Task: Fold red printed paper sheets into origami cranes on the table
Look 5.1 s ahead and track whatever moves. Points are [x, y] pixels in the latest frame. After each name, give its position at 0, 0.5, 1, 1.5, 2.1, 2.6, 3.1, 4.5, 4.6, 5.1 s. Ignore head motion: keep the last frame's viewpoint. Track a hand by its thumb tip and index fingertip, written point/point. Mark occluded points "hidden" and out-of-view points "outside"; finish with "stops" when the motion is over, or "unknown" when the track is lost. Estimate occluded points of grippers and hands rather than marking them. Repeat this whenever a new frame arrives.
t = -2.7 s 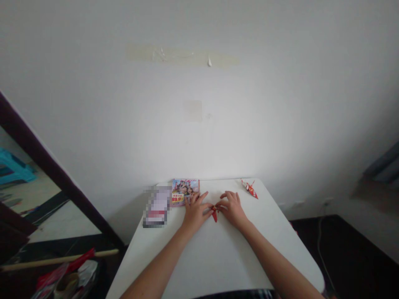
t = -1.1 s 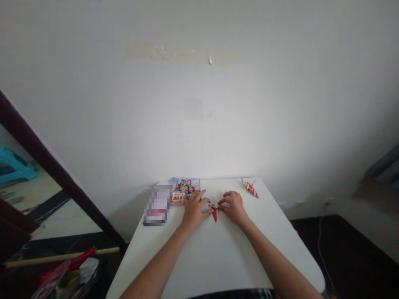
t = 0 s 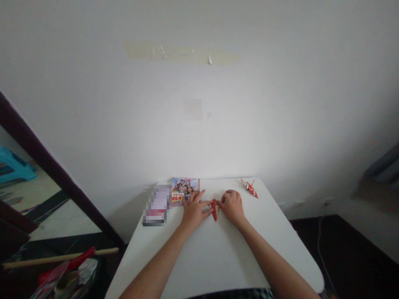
right hand: [219, 201]/[221, 201] [218, 205]/[215, 200] [218, 205]/[215, 200] [218, 205]/[215, 200] [221, 207]/[218, 205] [219, 209]/[218, 208] [219, 208]/[218, 208] [217, 209]/[215, 204] [219, 206]/[216, 204] [219, 204]/[215, 204]

